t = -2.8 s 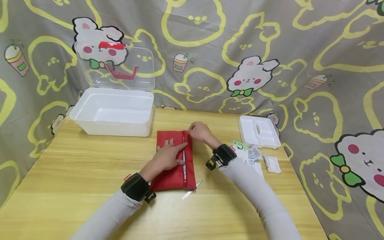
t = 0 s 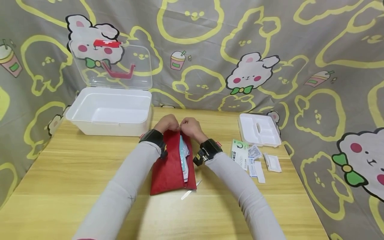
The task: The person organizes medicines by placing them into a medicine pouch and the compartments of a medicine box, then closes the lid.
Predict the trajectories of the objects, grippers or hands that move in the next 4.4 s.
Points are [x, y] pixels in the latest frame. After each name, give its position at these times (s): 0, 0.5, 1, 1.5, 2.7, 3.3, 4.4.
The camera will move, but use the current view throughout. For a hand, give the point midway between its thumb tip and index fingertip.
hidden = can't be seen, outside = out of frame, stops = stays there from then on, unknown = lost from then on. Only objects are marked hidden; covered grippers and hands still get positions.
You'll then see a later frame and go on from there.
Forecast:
right hand: [181, 127] [181, 128] [183, 130] [182, 131] [185, 142] [184, 141] [183, 136]

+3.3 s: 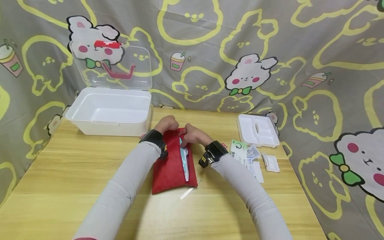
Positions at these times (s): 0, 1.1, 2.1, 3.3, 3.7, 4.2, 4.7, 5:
right hand: [183, 141] [182, 136] [182, 134] [181, 154] [182, 167] [185, 177] stops

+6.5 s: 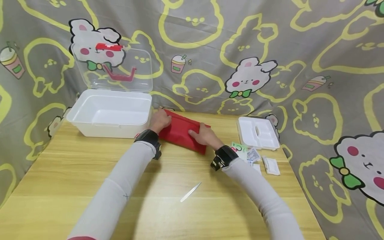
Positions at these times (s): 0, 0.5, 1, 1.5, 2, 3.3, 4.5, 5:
white compartment tray: [259, 133] [259, 133] [259, 133] [259, 133] [259, 133] [255, 133] [235, 126] [209, 134]
left hand: [165, 115] [166, 118] [165, 117] [174, 118] [172, 120] [173, 119] [185, 123] [187, 120]
right hand: [196, 128] [191, 125] [192, 124] [192, 125] [206, 117] [262, 132] [242, 123] [215, 131]

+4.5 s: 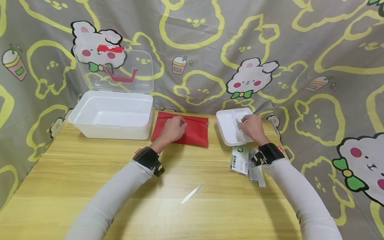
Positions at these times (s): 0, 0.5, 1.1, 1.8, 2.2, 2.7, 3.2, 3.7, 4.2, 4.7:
white compartment tray: [236, 127] [211, 135] [195, 152] [185, 166] stops
left hand: [186, 124] [188, 121] [177, 133] [167, 145] stops
right hand: [243, 124] [216, 132] [197, 152] [186, 168] [185, 167] [186, 166] [187, 165] [180, 187] [182, 195] [187, 200]

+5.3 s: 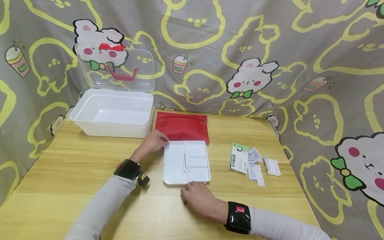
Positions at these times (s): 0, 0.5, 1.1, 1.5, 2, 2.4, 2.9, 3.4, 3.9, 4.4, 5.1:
metal tweezers: hidden [182, 203] [180, 187] [178, 176] [172, 164] [168, 167] [167, 168] [166, 167] [167, 166] hidden hidden
right hand: [187, 198] [185, 199] [183, 195] [183, 181] [172, 162] [169, 167] [166, 168] [166, 166] [166, 166] [167, 167] [198, 141]

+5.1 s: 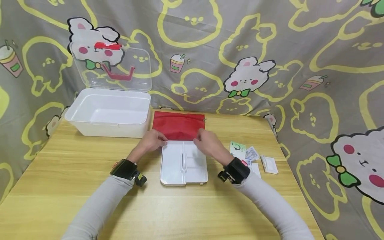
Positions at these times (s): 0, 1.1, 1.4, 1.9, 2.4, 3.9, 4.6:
green and white medicine carton: [238, 151] [236, 156] [236, 156] [236, 156] [228, 150] [173, 160] [169, 163]
right hand: [196, 140] [237, 149] [237, 148] [237, 148] [231, 140] [170, 151] [165, 156]

